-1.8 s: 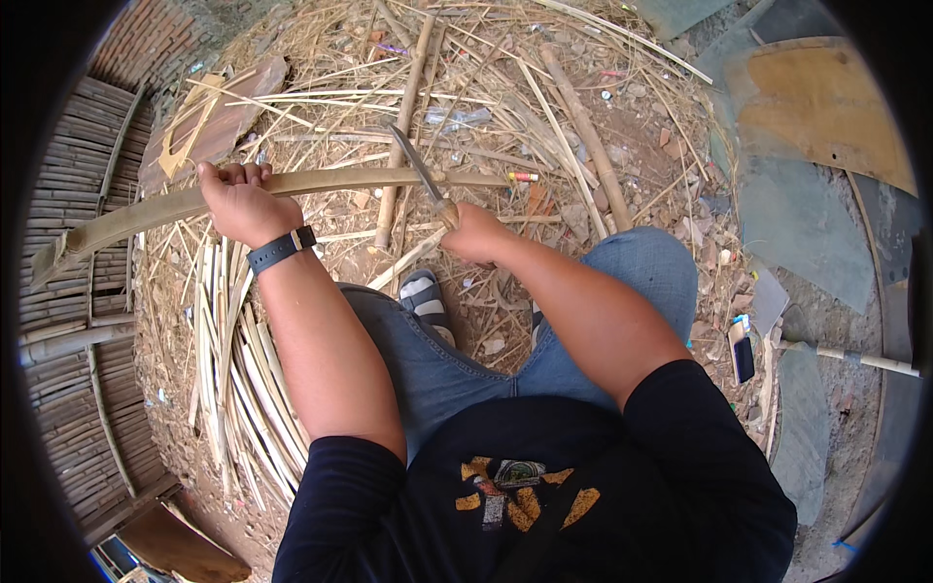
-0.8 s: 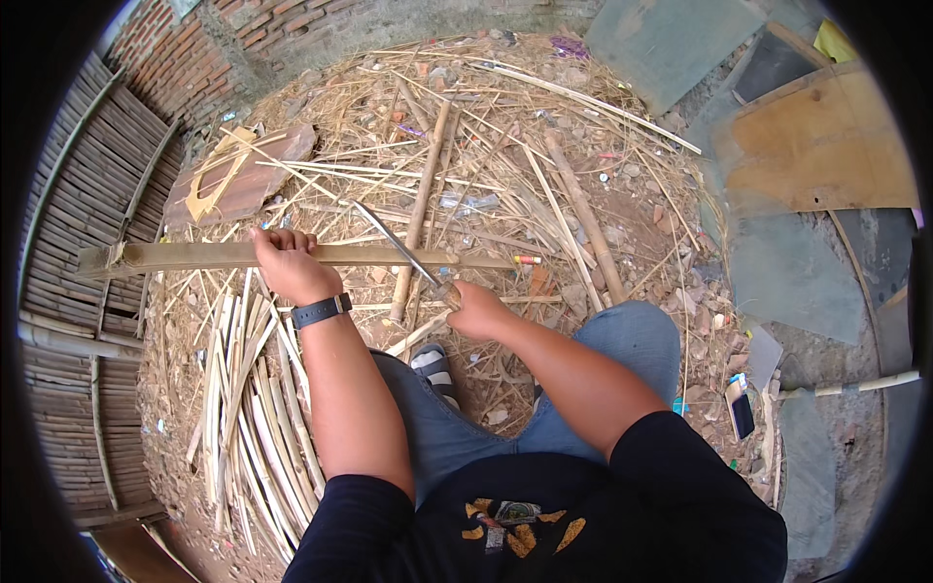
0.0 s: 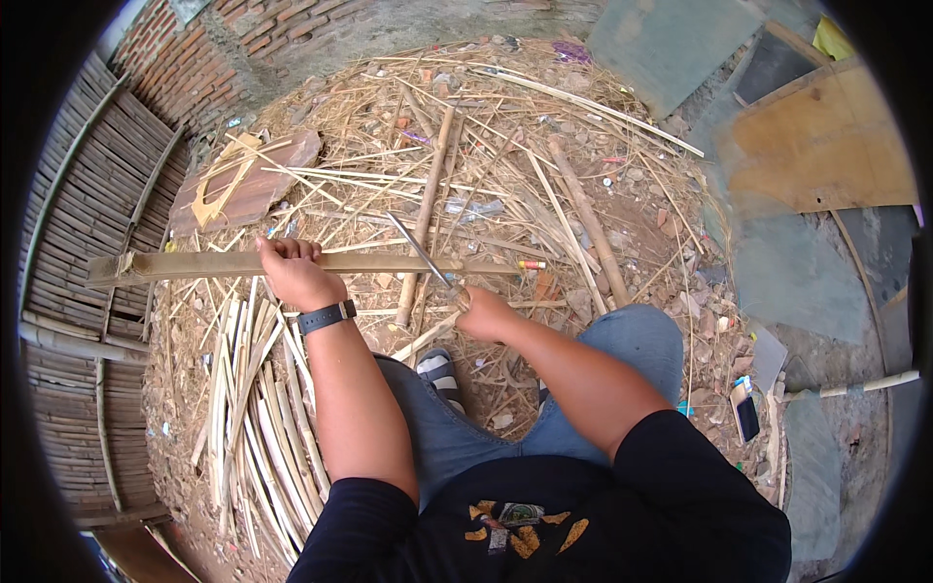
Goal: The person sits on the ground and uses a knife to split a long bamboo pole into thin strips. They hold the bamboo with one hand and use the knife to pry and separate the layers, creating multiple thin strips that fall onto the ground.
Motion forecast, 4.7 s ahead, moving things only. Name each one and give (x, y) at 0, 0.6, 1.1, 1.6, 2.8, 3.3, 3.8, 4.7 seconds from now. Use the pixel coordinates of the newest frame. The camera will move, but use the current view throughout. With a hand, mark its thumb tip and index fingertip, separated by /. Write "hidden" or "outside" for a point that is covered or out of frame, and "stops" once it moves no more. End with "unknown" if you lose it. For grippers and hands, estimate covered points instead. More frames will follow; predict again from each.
long knife with wooden handle: (429, 259) (405, 263) (409, 261) (409, 261) (419, 261) (421, 262) stops

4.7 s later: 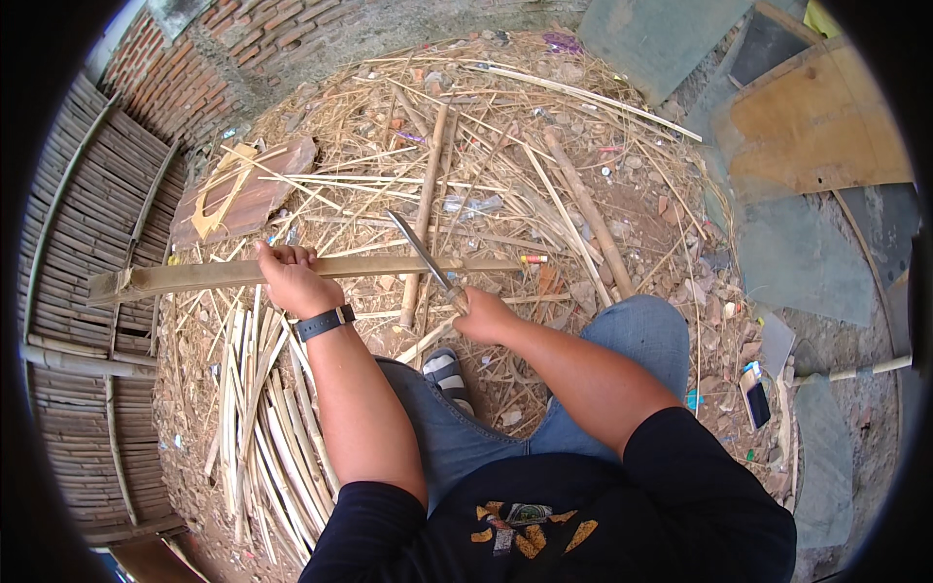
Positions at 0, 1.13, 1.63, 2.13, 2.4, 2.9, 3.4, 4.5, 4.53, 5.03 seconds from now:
long knife with wooden handle: (429, 261) hidden (441, 262) stops

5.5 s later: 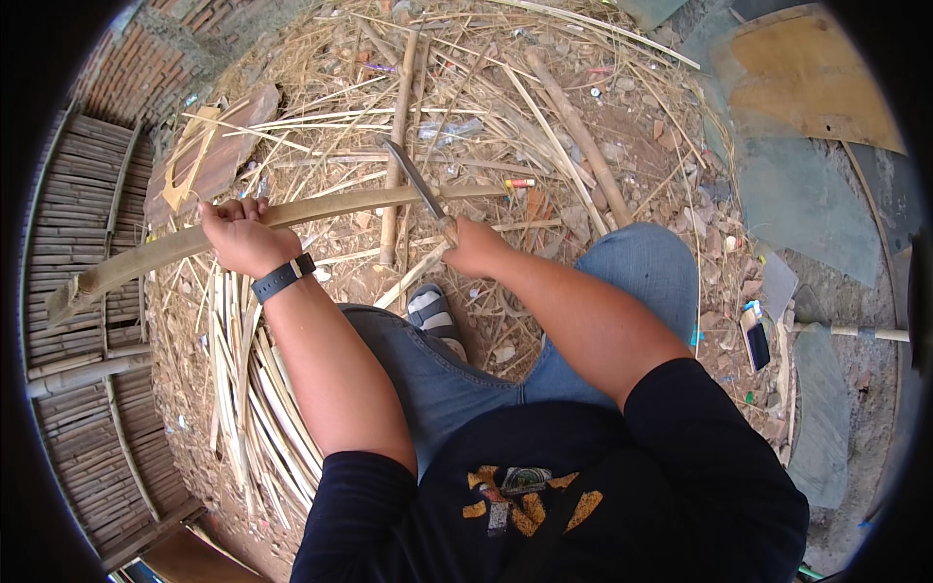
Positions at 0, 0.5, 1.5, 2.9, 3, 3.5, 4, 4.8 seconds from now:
long knife with wooden handle: (424, 192) (423, 191) (432, 191) (424, 190) (415, 192) (385, 196) (416, 188) (415, 190)
right hand: (450, 255)/(464, 230) (451, 255)/(463, 232) (461, 252)/(471, 228) (461, 242)/(463, 225) (456, 245)/(458, 227) (441, 256)/(442, 233) (455, 247)/(459, 222) (450, 251)/(454, 231)

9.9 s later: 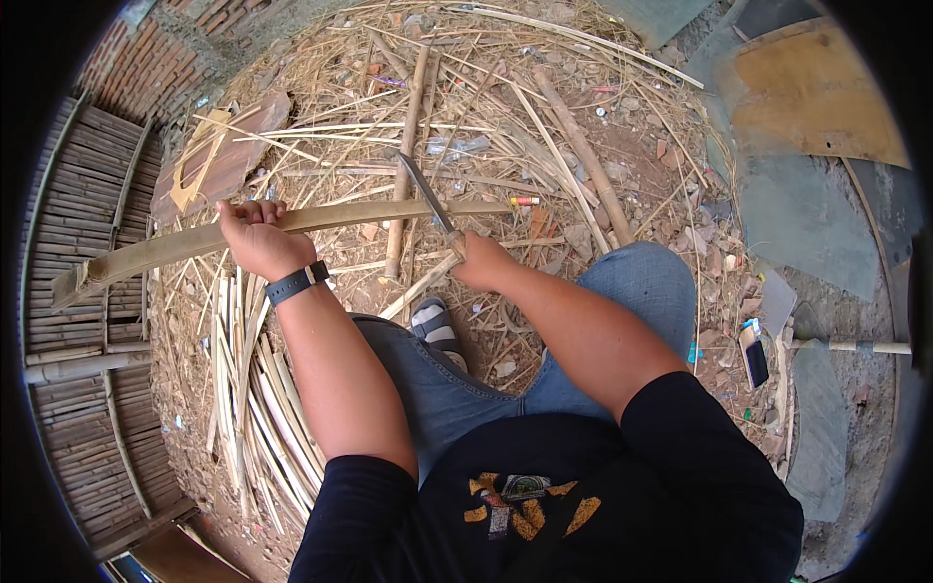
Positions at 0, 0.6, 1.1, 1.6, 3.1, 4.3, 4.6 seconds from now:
long knife with wooden handle: (433, 204) (405, 207) (410, 204) (431, 203) (417, 202) (434, 202) (434, 201)

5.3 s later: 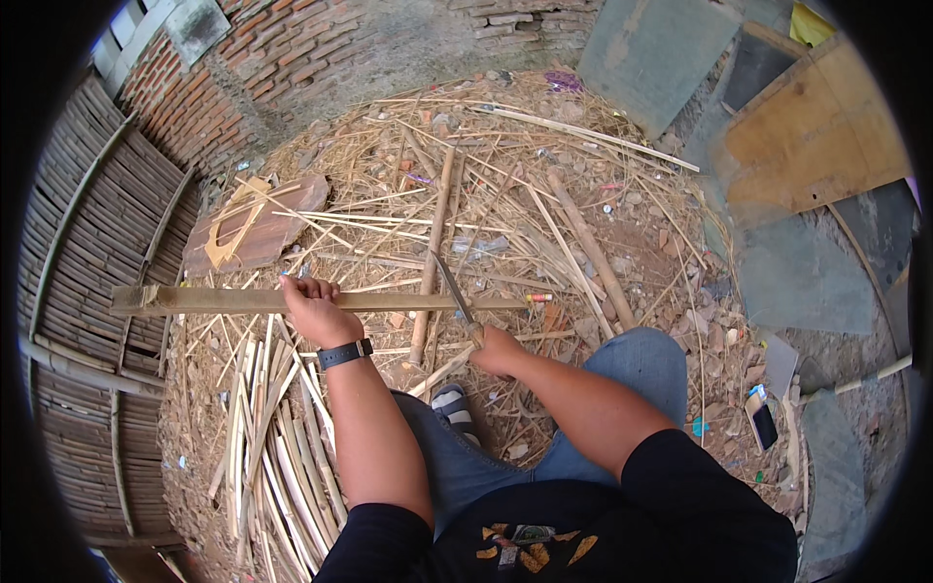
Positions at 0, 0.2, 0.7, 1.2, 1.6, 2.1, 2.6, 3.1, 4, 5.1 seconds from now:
long flat bamboo slat: (345, 302) (346, 302) (347, 302) (350, 300) (343, 302) (346, 300) (347, 303) (342, 330) (333, 207) (414, 210)
long knife with wooden handle: (458, 297) (458, 297) (456, 297) (450, 294) (422, 301) (433, 295) (437, 299) (402, 309) (443, 269) (460, 208)
left hand: (279, 277)/(303, 289) (280, 277)/(302, 289) (280, 277)/(304, 293) (281, 278)/(306, 291) (279, 280)/(301, 293) (280, 279)/(305, 292) (275, 281)/(302, 288) (144, 353)/(154, 309) (166, 144)/(236, 132) (269, 109)/(328, 107)
right hand: (476, 353)/(485, 340) (473, 356)/(484, 343) (472, 355)/(484, 339) (478, 351)/(479, 334) (466, 356)/(467, 339) (473, 349)/(474, 334) (469, 354)/(472, 335) (435, 372)/(448, 336) (480, 349)/(484, 318) (490, 305)/(488, 267)

